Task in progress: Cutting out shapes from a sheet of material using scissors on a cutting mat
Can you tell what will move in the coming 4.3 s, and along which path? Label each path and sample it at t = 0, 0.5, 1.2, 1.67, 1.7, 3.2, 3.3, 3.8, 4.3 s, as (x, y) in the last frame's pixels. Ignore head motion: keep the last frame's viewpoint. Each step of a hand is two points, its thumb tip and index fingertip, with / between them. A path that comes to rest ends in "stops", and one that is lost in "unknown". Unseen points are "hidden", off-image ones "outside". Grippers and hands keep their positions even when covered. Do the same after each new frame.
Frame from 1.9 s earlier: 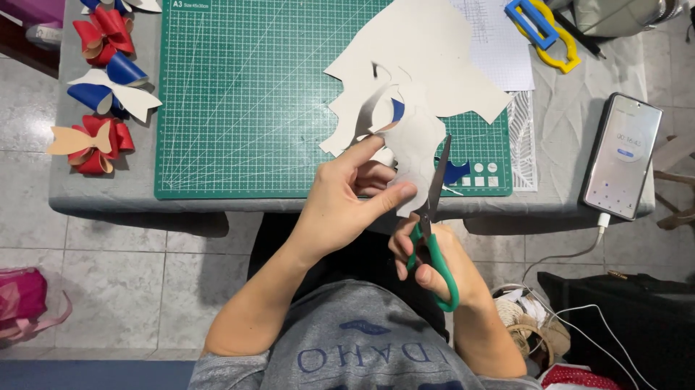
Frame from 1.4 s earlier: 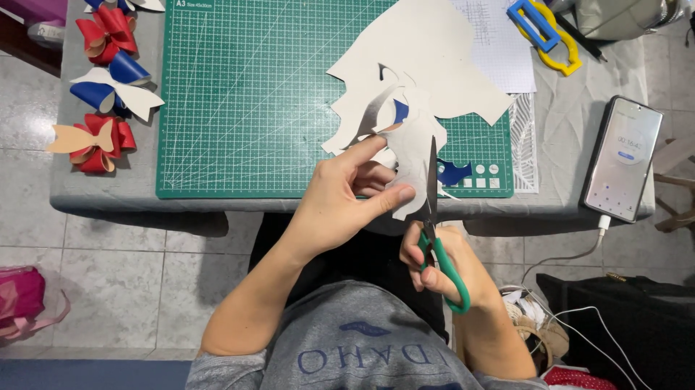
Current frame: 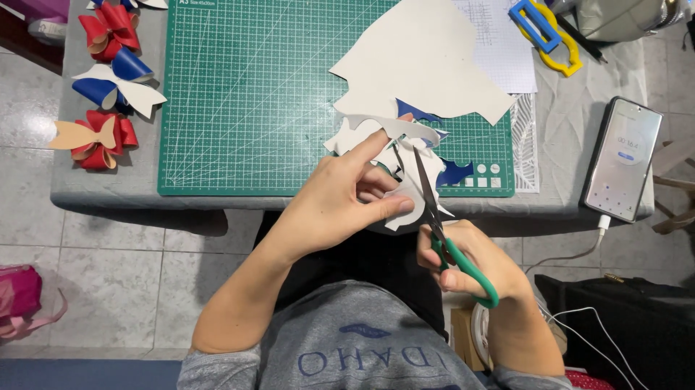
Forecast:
green-handled scissors: (439, 231) (442, 230) (440, 229) (425, 240) (425, 240) (420, 237) (421, 237) (425, 238) (424, 233)
left hand: (413, 205)/(413, 140) (413, 209)/(407, 166) (412, 192)/(391, 177) (414, 197)/(401, 184) (413, 196)/(402, 185) (397, 163)/(407, 174) (367, 145)/(408, 162) (354, 140)/(326, 111) (411, 184)/(381, 199)
right hand: (443, 278)/(441, 268) (446, 282)/(456, 269) (434, 281)/(451, 267) (407, 290)/(413, 279) (406, 289)/(413, 278) (387, 270)/(407, 269) (386, 268)/(406, 268) (397, 272)/(409, 267) (395, 268)/(402, 257)

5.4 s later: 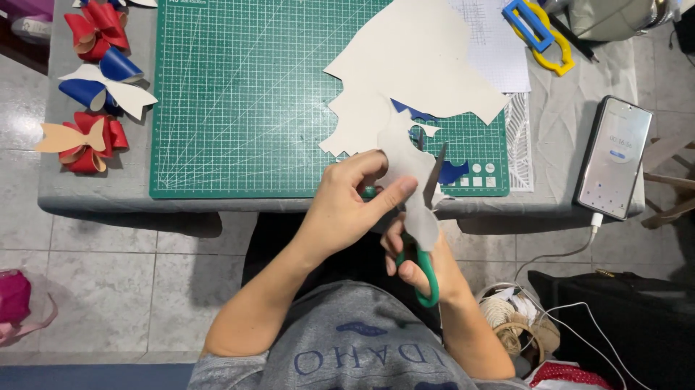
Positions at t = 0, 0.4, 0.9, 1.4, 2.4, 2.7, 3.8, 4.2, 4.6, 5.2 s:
green-handled scissors: (418, 229) (418, 225) (417, 224) (421, 227) (428, 222) (427, 223) (429, 224) (428, 224) (431, 229) (432, 230)
white bow-shaped piece of material: (409, 177) (410, 179) (408, 178) (406, 176) (409, 179) (413, 180) (418, 178) (413, 181) (404, 190) (399, 203)
left hand: (413, 187)/(374, 199) (412, 185)/(374, 204) (409, 184)/(368, 203) (407, 179)/(368, 199) (412, 177)/(379, 194) (415, 176)/(383, 195) (412, 181)/(406, 189) (409, 184)/(405, 188) (407, 189)/(402, 193) (406, 197)/(401, 204)
right hand: (398, 274)/(391, 254) (392, 263)/(379, 250) (402, 259)/(388, 246) (398, 263)/(397, 253) (406, 266)/(410, 263) (407, 266)/(398, 255) (413, 278)/(406, 258) (415, 277)/(409, 260) (414, 280)/(421, 267) (423, 285)/(422, 265)

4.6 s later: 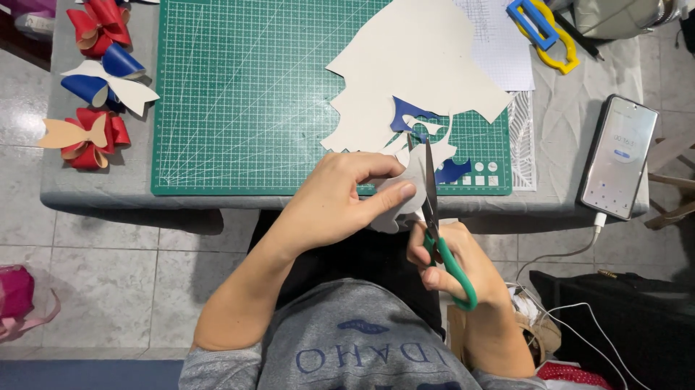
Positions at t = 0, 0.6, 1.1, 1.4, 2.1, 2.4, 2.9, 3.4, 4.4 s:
green-handled scissors: (433, 227) (435, 229) (437, 228) (439, 228) (425, 229) (426, 226) (433, 221) (438, 221) (440, 199)
white bow-shaped piece of material: (407, 188) (402, 201) (401, 202) (408, 202) (418, 202) (418, 201) (414, 188) (396, 190) (400, 153)
left hand: (410, 187)/(405, 191) (409, 195)/(404, 202) (409, 201)/(404, 206) (417, 197)/(413, 204) (416, 191)/(405, 205) (416, 190)/(407, 200) (410, 190)/(411, 185) (397, 188)/(391, 185) (337, 132)/(351, 103)
right hand: (416, 279)/(423, 265) (425, 283)/(424, 264) (426, 285)/(441, 269) (425, 284)/(435, 268) (401, 266)/(384, 262) (402, 257)/(392, 258) (416, 257)/(413, 252) (429, 270)/(442, 262) (418, 224)/(417, 239)

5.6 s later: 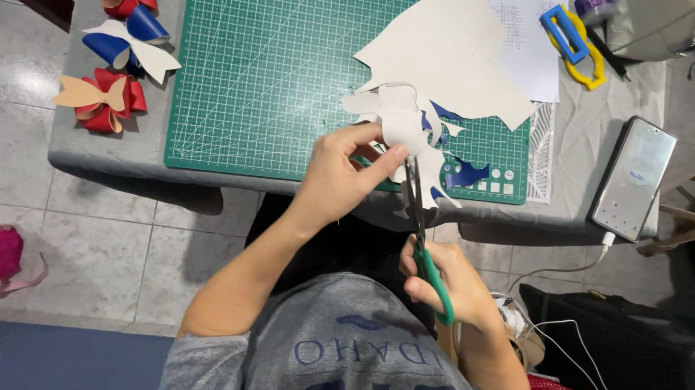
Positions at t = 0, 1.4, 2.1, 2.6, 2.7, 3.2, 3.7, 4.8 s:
white bow-shaped piece of material: (400, 125) (409, 154) (411, 155) (413, 155) (412, 155) (410, 158) (406, 162) (410, 156)
left hand: (403, 148)/(405, 140) (401, 180)/(399, 182) (404, 186)/(399, 189) (411, 174)/(402, 184) (409, 174)/(400, 184) (414, 183)/(404, 192) (416, 189)/(388, 206) (421, 180)/(402, 201)
right hand: (404, 288)/(415, 280) (410, 273)/(418, 262) (407, 273)/(421, 266) (404, 270)/(419, 266) (403, 269)/(419, 267) (400, 273)/(401, 263) (409, 275)/(393, 258) (407, 267)/(400, 261)

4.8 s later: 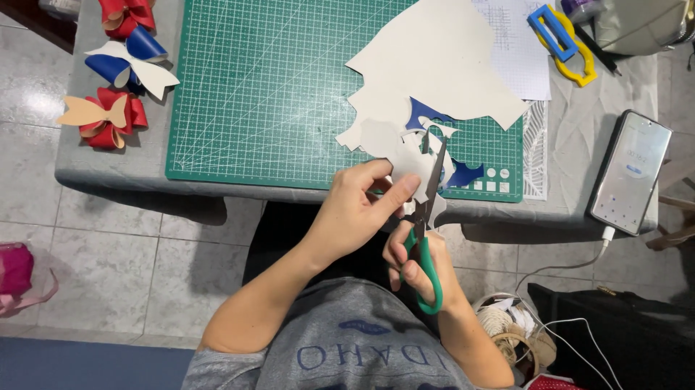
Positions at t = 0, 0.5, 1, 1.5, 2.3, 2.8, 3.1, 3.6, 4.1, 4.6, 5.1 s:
green-handled scissors: (420, 229) (426, 230) (427, 232) (428, 229) (430, 231) (433, 228) (434, 230) (438, 234) (432, 230) (435, 229) (441, 229)
white bow-shaped piece of material: (402, 159) (408, 162) (407, 163) (412, 162) (416, 160) (422, 168) (422, 169) (425, 172) (435, 172) (436, 176) (434, 184)
left hand: (413, 182)/(397, 203) (413, 186)/(395, 203) (416, 186)/(397, 205) (417, 185)/(404, 201) (418, 184)/(411, 158) (424, 194)/(428, 114) (420, 198)/(428, 118) (419, 201)/(440, 120) (425, 185)/(423, 183) (427, 187)/(428, 193) (427, 193)/(426, 197)
right hand: (403, 268)/(398, 263) (415, 272)/(401, 260) (413, 273)/(409, 267) (419, 278)/(405, 262) (416, 274)/(414, 268) (428, 275)/(416, 261) (429, 275)/(420, 265) (431, 280)/(431, 275) (409, 275)/(411, 265) (418, 278)/(410, 261) (425, 283)/(429, 267)

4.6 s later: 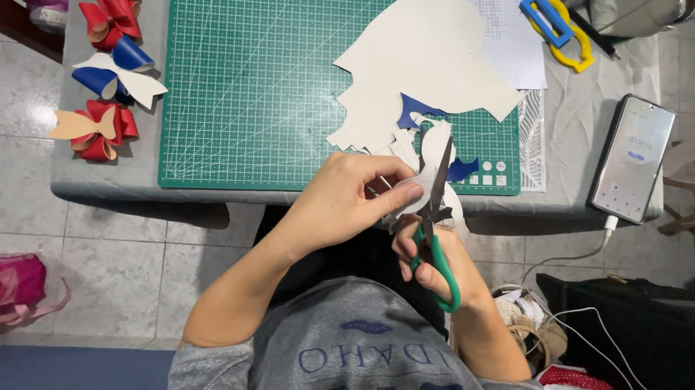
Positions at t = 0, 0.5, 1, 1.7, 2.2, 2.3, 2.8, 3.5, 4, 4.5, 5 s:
white bow-shaped piece of material: (426, 173) (424, 182) (425, 184) (430, 187) (425, 193) (425, 193) (426, 193) (425, 194) (431, 196) stops
left hand: (417, 185)/(419, 190) (417, 191)/(417, 195) (418, 196)/(416, 201) (423, 189)/(421, 188) (420, 197)/(415, 197) (420, 196)/(415, 197) (422, 195)/(416, 195) (424, 179)/(424, 179) (420, 192)/(421, 197) (421, 189)/(411, 202) (420, 187)/(419, 197)
right hand: (413, 278)/(407, 260) (420, 282)/(426, 265) (426, 284)/(439, 271) (407, 281)/(417, 271) (404, 281)/(403, 262) (404, 279)/(404, 263) (402, 270)/(408, 264) (397, 268)/(400, 258) (404, 261)/(388, 252) (403, 265)/(390, 251) (411, 258)/(397, 252)

